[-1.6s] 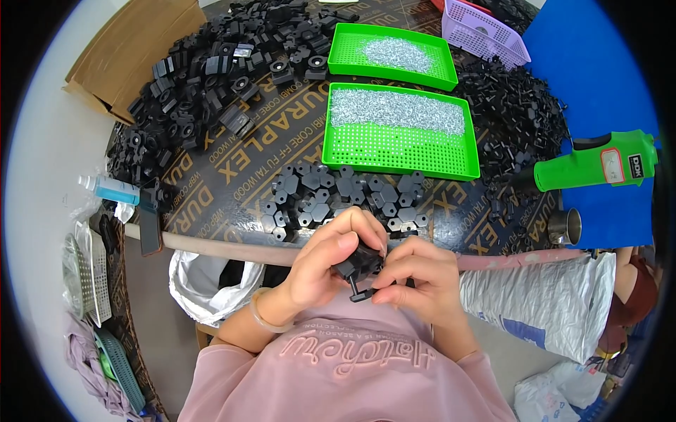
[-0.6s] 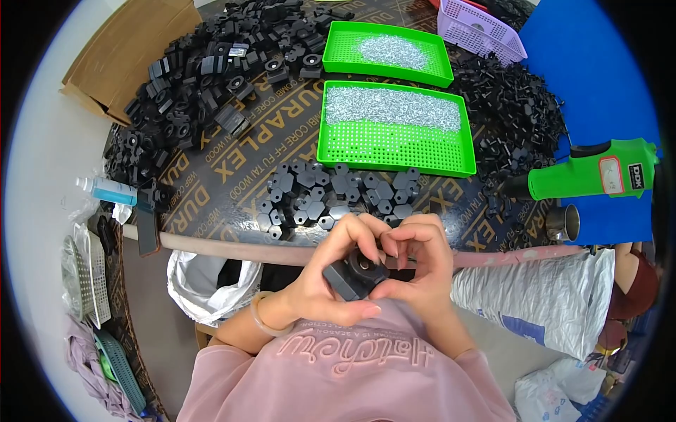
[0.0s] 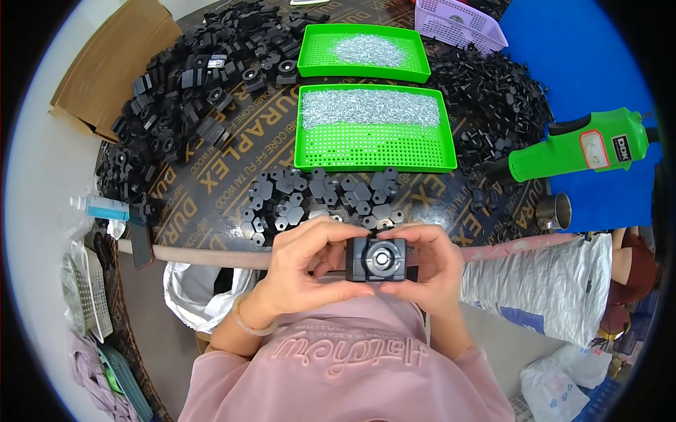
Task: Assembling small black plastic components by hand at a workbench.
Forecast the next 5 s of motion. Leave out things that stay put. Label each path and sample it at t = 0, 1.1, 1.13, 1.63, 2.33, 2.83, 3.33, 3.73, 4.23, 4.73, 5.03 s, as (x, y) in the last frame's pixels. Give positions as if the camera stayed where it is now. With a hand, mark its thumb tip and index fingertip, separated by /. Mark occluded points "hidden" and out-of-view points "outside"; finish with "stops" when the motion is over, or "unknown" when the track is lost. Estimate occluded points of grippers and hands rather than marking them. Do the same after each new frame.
black plastic housing block: (376, 260) (428, 206) (427, 205) (421, 189) stops
black plastic housing block: (211, 132) (211, 132) (211, 132) (205, 128) (301, 218) (344, 246) (354, 264) (356, 264) (349, 254) (361, 264) (360, 264)
black two-pronged plastic clip: hidden hidden hidden hidden (454, 231) (360, 266) (374, 266) (366, 276) (389, 294) (381, 291) (386, 288)
left hand: (368, 292)/(361, 232) (214, 159)/(195, 140) (215, 150)/(193, 132) (212, 130)/(198, 119) (321, 244)/(316, 187) (328, 260)/(357, 218) (355, 292)/(367, 243) (354, 278)/(365, 243) (359, 283)/(353, 233) (365, 285)/(362, 237) (361, 284)/(361, 238)
right hand: (375, 291)/(396, 240) (420, 223)/(439, 196) (418, 223)/(437, 194) (473, 205)/(491, 198) (452, 236)/(462, 226) (369, 270)/(374, 254) (365, 274)/(390, 249) (370, 277)/(394, 258) (399, 290)/(411, 275) (398, 278)/(408, 267) (401, 273)/(411, 262)

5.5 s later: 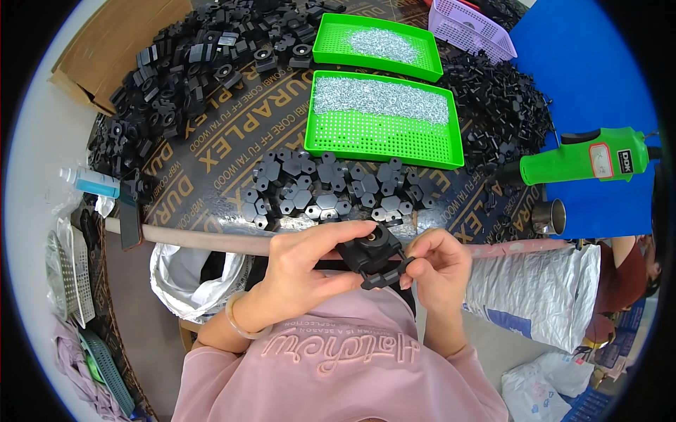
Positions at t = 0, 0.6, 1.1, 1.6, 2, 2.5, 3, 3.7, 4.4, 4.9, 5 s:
black plastic housing block: (370, 249) (375, 263) (462, 225) (442, 213) (437, 214) hidden hidden hidden hidden hidden hidden
black plastic housing block: hidden hidden hidden hidden (196, 99) (224, 87) (304, 191) (330, 208) (360, 226) (366, 228) (367, 228)
black two-pronged plastic clip: hidden hidden hidden hidden hidden hidden (491, 204) (431, 245) (376, 253) stops
left hand: (355, 273)/(368, 223) (375, 293)/(357, 222) (338, 242)/(331, 205) (260, 195)/(249, 174) (209, 101)/(201, 81) (232, 93)/(228, 67) (312, 221)/(309, 157) (348, 239)/(341, 177) (357, 247)/(370, 200) (344, 248)/(376, 203) (344, 251)/(376, 206)
right hand: (404, 263)/(413, 254) (381, 287)/(392, 229) (448, 249)/(481, 216) (433, 225)/(441, 199) (435, 215)/(439, 191) (498, 213)/(507, 204) (488, 205)/(495, 199) (421, 259)/(427, 234) (367, 262)/(373, 246) (372, 261)/(378, 248) (375, 263)/(381, 249)

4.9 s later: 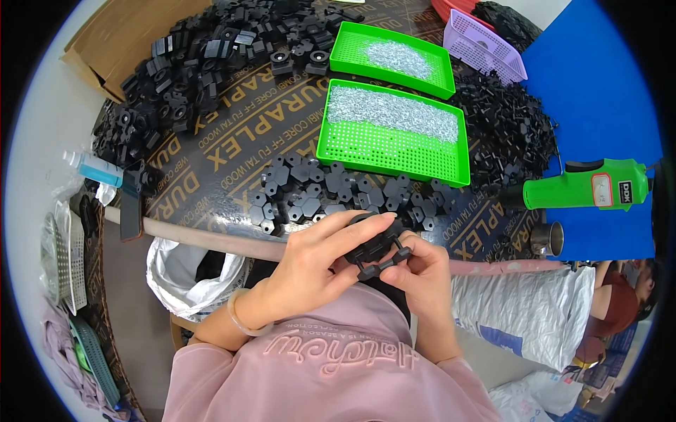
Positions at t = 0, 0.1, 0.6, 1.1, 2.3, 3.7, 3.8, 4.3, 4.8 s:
black plastic housing block: (372, 239) (374, 240) (377, 244) (382, 254) (371, 248) (423, 231) stops
black plastic housing block: hidden hidden hidden hidden hidden hidden hidden (213, 105) (276, 184)
left hand: (349, 258)/(384, 216) (348, 261)/(384, 219) (357, 264)/(393, 220) (357, 263)/(398, 217) (366, 277)/(358, 188) (236, 135)/(227, 116) (228, 125)/(218, 106) (221, 115)/(205, 98) (283, 210)/(284, 146)
right hand: (376, 272)/(382, 260) (379, 275)/(385, 261) (397, 267)/(387, 260) (408, 258)/(408, 242) (374, 269)/(398, 227) (429, 243)/(440, 225) (430, 245)/(441, 225) (509, 235)/(513, 231) (507, 211)/(513, 213)

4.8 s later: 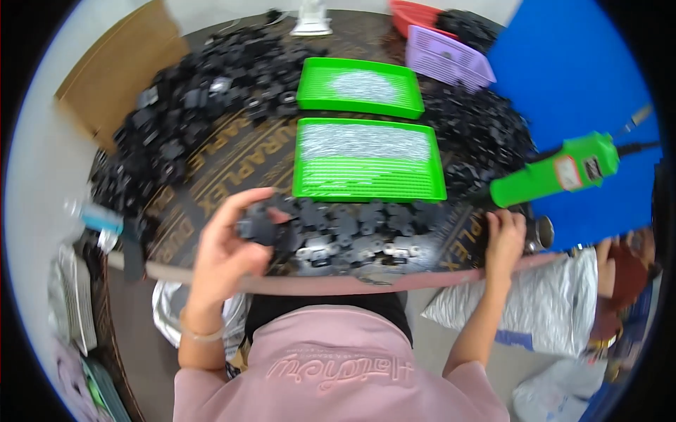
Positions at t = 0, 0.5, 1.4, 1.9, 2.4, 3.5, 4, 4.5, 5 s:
black plastic housing block: (259, 225) (323, 262) (347, 273) (342, 266) (293, 272) (221, 223) stops
black two-pronged plastic clip: hidden (417, 279) (376, 282) (363, 260) hidden hidden hidden hidden hidden
bunch of black plastic housing blocks: hidden hidden hidden hidden hidden (248, 99) (258, 114) (249, 136) (249, 136)
black plastic housing block: hidden hidden hidden hidden hidden hidden hidden (213, 146) (294, 245)
left hand: (265, 247)/(260, 191) (339, 297)/(327, 223) (356, 307)/(355, 237) (353, 302)/(343, 229) (301, 297)/(290, 229) (256, 100)/(252, 84) (262, 105)/(272, 90) (216, 147)/(218, 119) (311, 278)/(309, 205)
right hand: (488, 213)/(494, 213) (430, 268)/(431, 259) (383, 276)/(384, 266) (359, 283)/(375, 242) (352, 306)/(365, 236) (429, 254)/(439, 232) (480, 252)/(485, 243) (493, 211)/(499, 196) (491, 242)/(499, 237)

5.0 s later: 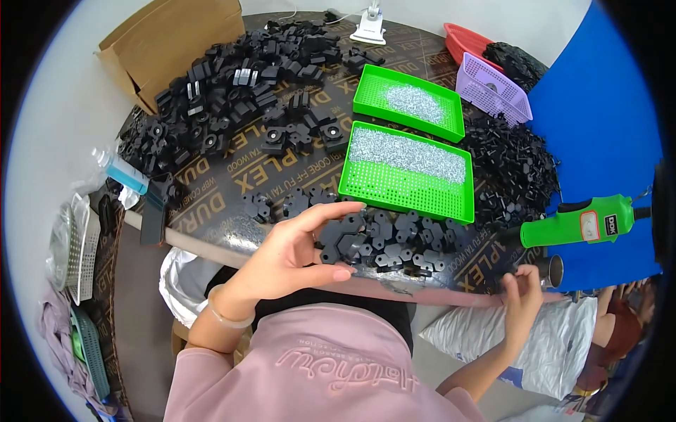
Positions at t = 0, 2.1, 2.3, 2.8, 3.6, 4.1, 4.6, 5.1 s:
black plastic housing block: (338, 241) (283, 243) (251, 239) stops
black plastic housing block: (274, 139) (274, 139) (274, 139) (274, 139) (266, 136) (324, 229) (362, 263) (344, 253)
black two-pronged plastic clip: hidden hidden hidden hidden hidden (505, 265) (465, 283) (463, 278)
left hand: (348, 277)/(361, 206) (311, 279)/(299, 230) (262, 253)/(254, 224) (232, 229)/(226, 205) (267, 147)/(270, 122) (304, 234)/(325, 188) (351, 284)/(366, 225) (312, 224)/(364, 216)
right hand: (508, 276)/(516, 273) (423, 291)/(429, 262) (468, 275)/(473, 264) (522, 262)/(524, 258) (497, 251)/(504, 243) (504, 272)/(511, 256) (473, 282)/(481, 273) (470, 278)/(476, 265)

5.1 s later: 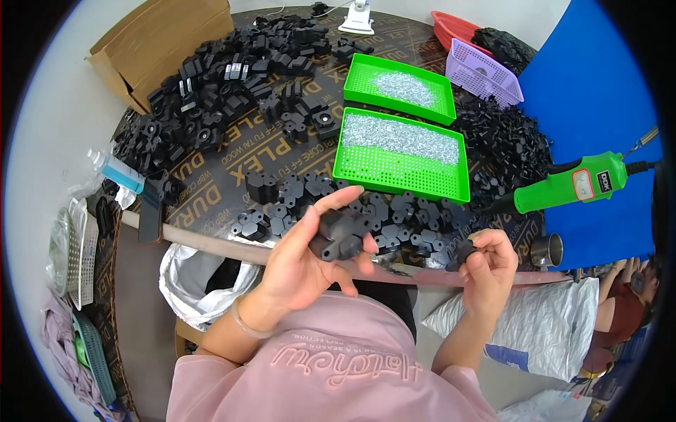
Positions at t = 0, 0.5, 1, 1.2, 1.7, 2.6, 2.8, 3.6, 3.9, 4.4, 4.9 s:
black plastic housing block: (340, 234) (369, 267) (377, 273) (377, 270) (369, 294) (430, 284) (461, 258) (453, 246) (453, 246) (453, 246) hidden
black two-pronged plastic clip: (462, 254) (388, 285) (402, 274) (394, 271) hidden hidden hidden hidden hidden hidden hidden
black plastic housing block: hidden hidden hidden hidden hidden hidden hidden (292, 132) (289, 126) (380, 249) (379, 268)
black two-pronged plastic clip: hidden hidden hidden hidden hidden hidden hidden hidden (493, 239) (478, 263) (418, 285)
left hand: (306, 206)/(357, 196) (350, 216)/(383, 264) (356, 218)/(387, 276) (353, 217)/(395, 266) (370, 254)/(380, 286) (417, 291)/(419, 252) (359, 191)/(366, 160) (284, 148)/(292, 116) (292, 147)/(289, 113) (370, 262)/(381, 217) (368, 227)/(400, 250)
right hand: (469, 254)/(474, 241) (391, 280)/(387, 266) (402, 259)/(393, 251) (394, 260)/(385, 253) (377, 304)/(375, 266) (439, 295)/(448, 275) (466, 273)/(476, 262) (472, 233)/(483, 225) (488, 238)/(494, 231) (481, 273)/(486, 244) (442, 280)/(431, 276)

